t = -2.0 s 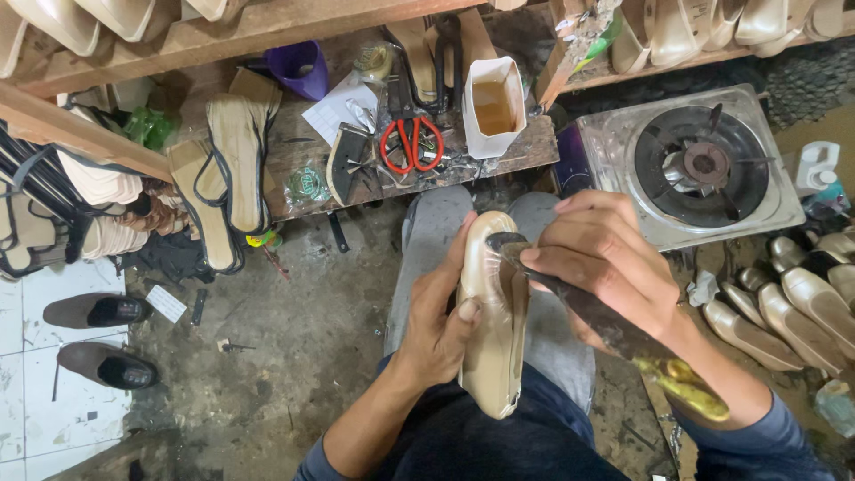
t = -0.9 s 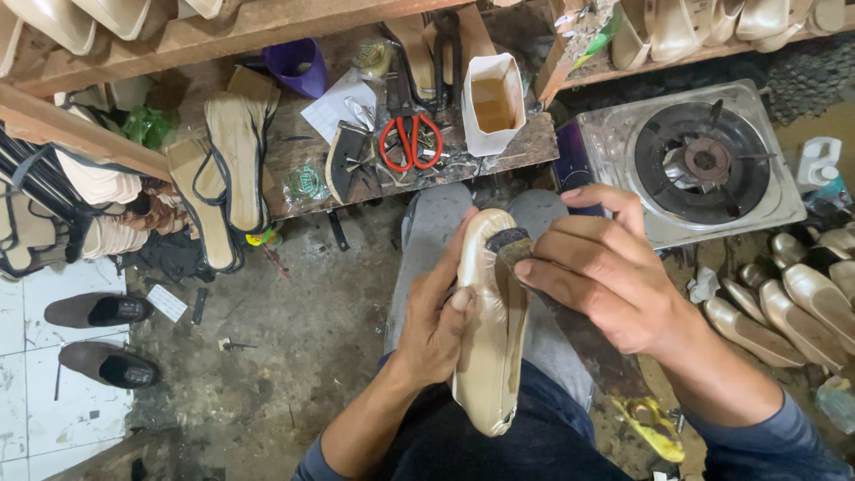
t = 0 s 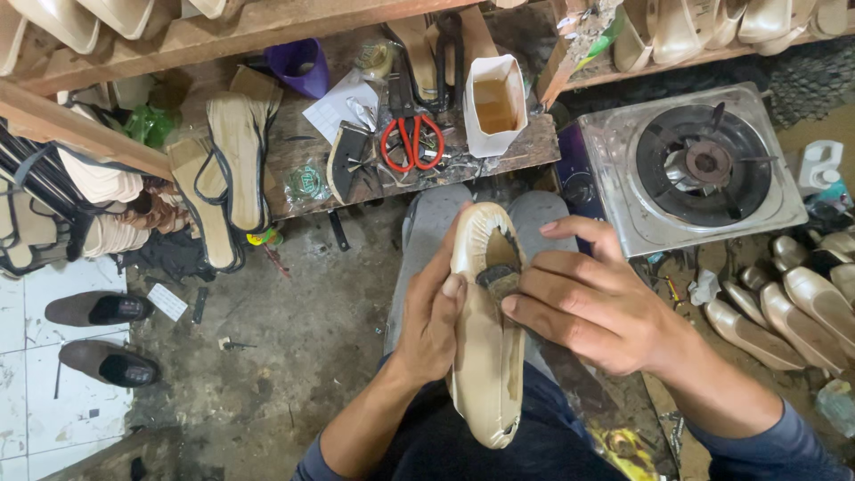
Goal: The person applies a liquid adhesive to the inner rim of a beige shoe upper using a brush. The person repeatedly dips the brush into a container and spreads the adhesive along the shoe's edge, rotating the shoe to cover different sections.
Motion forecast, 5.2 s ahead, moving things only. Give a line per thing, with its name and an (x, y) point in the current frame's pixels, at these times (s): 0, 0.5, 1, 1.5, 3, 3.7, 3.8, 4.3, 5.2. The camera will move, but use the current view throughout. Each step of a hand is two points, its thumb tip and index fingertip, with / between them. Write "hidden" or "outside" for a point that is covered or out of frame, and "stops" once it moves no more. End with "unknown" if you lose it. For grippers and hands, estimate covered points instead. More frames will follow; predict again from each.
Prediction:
beige shoe upper: (486, 325) (484, 326) (489, 325) (488, 323) (492, 298) (491, 283) (493, 281) (483, 274) (471, 303)
glue brush with dark, yellow-tipped handle: (572, 375) (562, 382) (579, 352) (580, 361) (688, 349) (650, 346) (636, 357) (547, 377) (722, 225)
left hand: (454, 279)/(465, 214) (449, 277)/(461, 215) (469, 292)/(470, 220) (464, 286)/(469, 215) (461, 311)/(492, 228) (478, 310)/(493, 228) (480, 307)/(492, 227) (469, 299)/(477, 218) (415, 271)/(476, 202)
right hand: (527, 325)/(510, 298) (520, 328)/(508, 305) (532, 304)/(525, 274) (539, 316)/(519, 282) (580, 304)/(606, 281) (560, 296)/(578, 272) (553, 306)/(568, 283) (511, 331)/(511, 296) (647, 230)/(657, 207)

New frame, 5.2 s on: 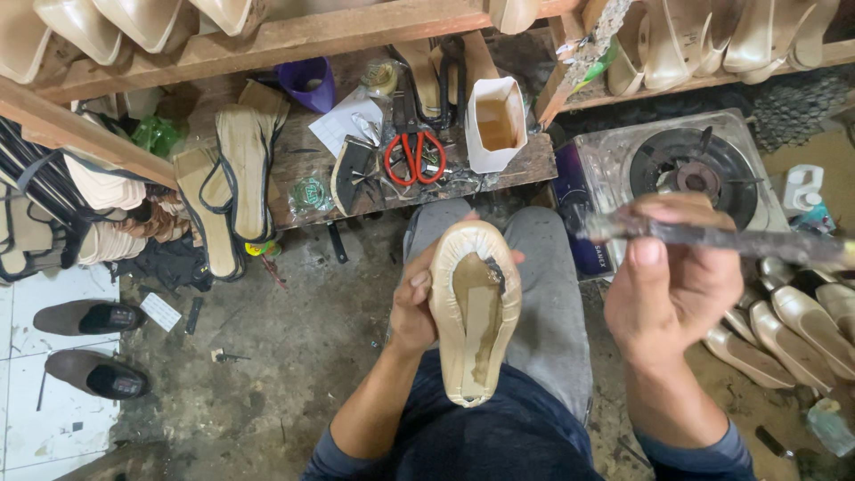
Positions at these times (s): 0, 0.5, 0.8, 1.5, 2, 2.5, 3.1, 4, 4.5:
beige shoe upper: (474, 311) (464, 325) (469, 333) (477, 310) (480, 328) (481, 337) (478, 333) (440, 314) (466, 312)
glue brush with dark, yellow-tipped handle: (715, 238) (507, 109) (507, 99) (599, 255) (611, 281) (594, 311) (565, 352) (531, 93) (594, 216)
left hand: (421, 279)/(479, 215) (421, 269)/(480, 267) (415, 276)/(461, 265) (442, 281)/(450, 214) (451, 296)/(460, 230) (451, 290)/(467, 233) (451, 289)/(464, 234) (396, 284)/(428, 234) (440, 284)/(438, 235)
right hand: (645, 242)/(653, 220) (499, 129)/(506, 113) (504, 127)/(518, 117) (525, 240)/(532, 217) (541, 260)/(545, 236) (533, 293)/(532, 253) (530, 310)/(513, 274) (522, 122)/(539, 112) (524, 230)/(532, 209)

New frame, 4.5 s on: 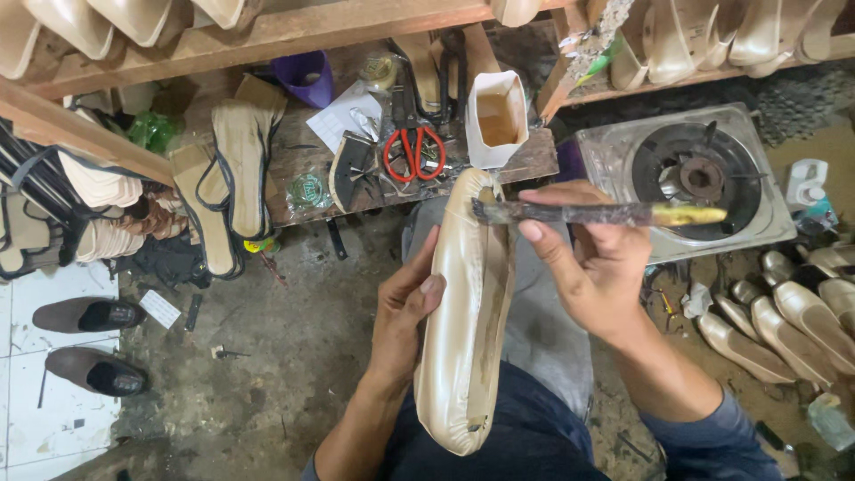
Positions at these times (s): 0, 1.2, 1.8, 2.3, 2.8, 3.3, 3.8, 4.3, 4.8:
beige shoe upper: (466, 311) (475, 333) (473, 333) (471, 332) (472, 331) (469, 322) (471, 319) (471, 307) (466, 289)
glue brush with dark, yellow-tipped handle: (597, 214) (625, 255) (603, 284) (598, 296) (594, 288) (583, 339) (582, 312) (576, 326) (564, 384)
left hand: (440, 283)/(438, 232) (448, 299)/(454, 246) (453, 299)/(453, 241) (451, 298)/(452, 241) (453, 294)/(456, 240) (444, 281)/(447, 232) (446, 283)/(448, 231) (444, 271)/(443, 223) (431, 252)/(431, 210)
right hand: (526, 228)/(533, 206) (545, 253)/(543, 228) (546, 260)/(541, 239) (530, 278)/(532, 252) (539, 274)/(535, 250) (539, 336)/(525, 278) (536, 306)/(526, 265) (519, 305)/(514, 269) (526, 355)/(506, 307)

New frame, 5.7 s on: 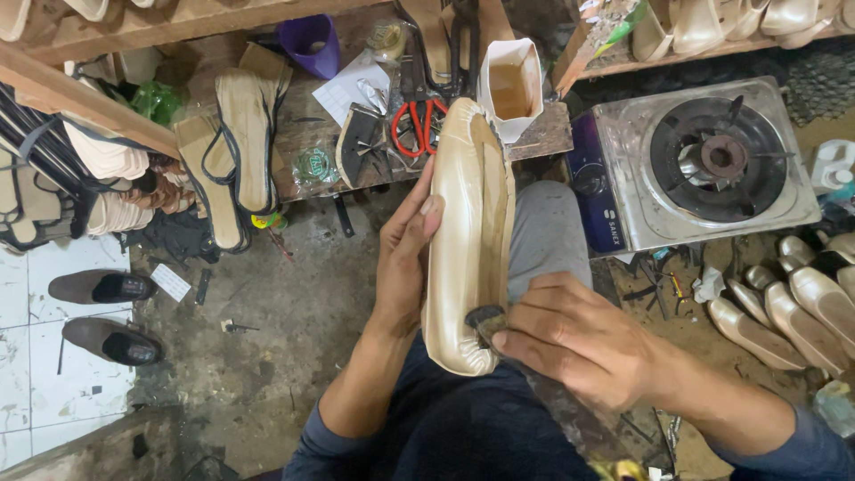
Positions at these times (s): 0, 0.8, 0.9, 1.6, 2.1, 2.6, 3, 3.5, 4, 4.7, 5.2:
beige shoe upper: (469, 238) (467, 237) (467, 237) (474, 263) (468, 248) (506, 241) (490, 212) (471, 227) (462, 216) (480, 217) (484, 221)
glue brush with dark, yellow-tipped handle: (556, 398) (556, 408) (578, 322) (587, 240) (567, 274) (609, 207) (649, 168) (540, 83) (547, 60) (609, 241) (629, 202)
left hand: (438, 208)/(438, 160) (436, 205)/(436, 160) (436, 207)/(436, 162) (446, 232)/(458, 183) (427, 218)/(454, 172) (442, 210)/(501, 194) (445, 270)/(422, 190) (455, 267)/(434, 217) (452, 254)/(429, 208) (481, 263)/(459, 227) (490, 274)/(468, 239)
right hand: (528, 367)/(507, 331) (512, 375)/(505, 348) (533, 317)/(515, 293) (538, 227)/(544, 209) (522, 306)/(514, 279) (605, 200)/(564, 166) (635, 190)/(589, 126) (528, 100)/(539, 85) (535, 86)/(552, 83) (542, 243)/(550, 221) (560, 240)/(557, 219)

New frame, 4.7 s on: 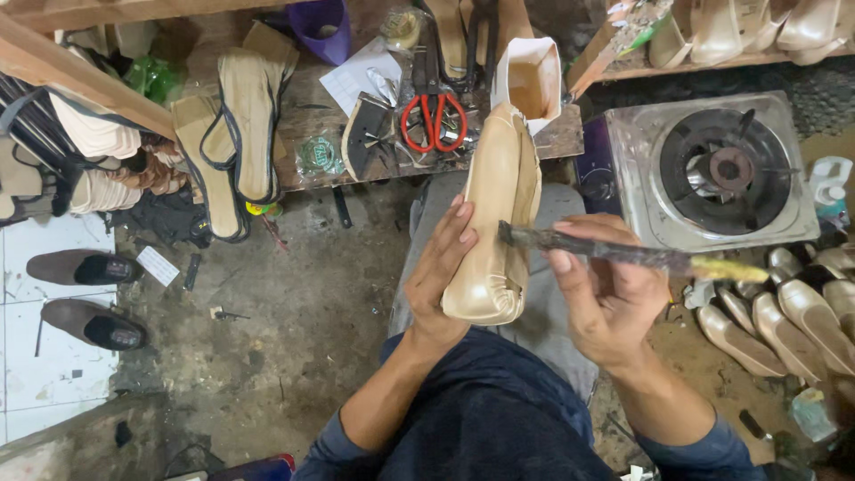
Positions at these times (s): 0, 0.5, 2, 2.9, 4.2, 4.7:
beige shoe upper: (496, 220) (501, 226) (497, 228) (511, 254) (506, 289) (512, 296)
glue brush with dark, yellow-tipped handle: (631, 254) (656, 216) (652, 296) (655, 347) (672, 348) (666, 344)
left hand: (493, 267)/(474, 231) (503, 279)/(486, 244) (501, 278)/(485, 242) (506, 292)/(495, 239) (518, 327)/(510, 247) (514, 330)/(510, 279)
right hand: (560, 252)/(570, 230) (580, 250)/(579, 229) (563, 311)/(562, 284) (565, 317)/(560, 301) (590, 301)/(576, 287) (576, 296)/(575, 281)

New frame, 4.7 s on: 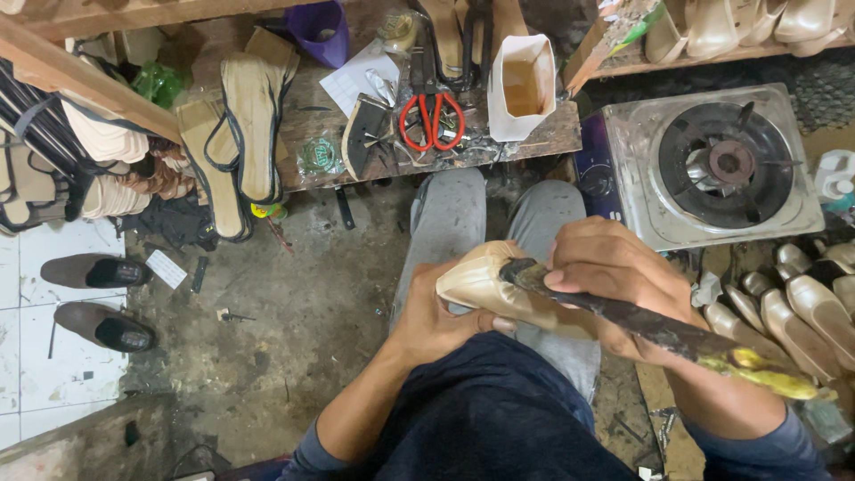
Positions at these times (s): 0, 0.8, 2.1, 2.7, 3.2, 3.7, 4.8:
beige shoe upper: (508, 289) (492, 291) (487, 304) (475, 289) (475, 282) (484, 289) (477, 296)
glue brush with dark, yellow-tipped handle: (655, 329) (608, 283) (562, 254) (520, 79) (627, 81) (605, 209) (575, 267)
left hand: (510, 323)/(506, 272) (453, 265)/(466, 242) (448, 232)/(479, 236) (440, 228)/(472, 201) (440, 231)/(452, 198) (453, 239)/(456, 197) (446, 240)/(462, 200)
right hand: (566, 284)/(564, 268) (537, 245)/(548, 228) (534, 244)/(530, 214) (524, 100)/(536, 91) (580, 119)/(581, 107) (550, 200)/(558, 180) (534, 246)/(533, 207)

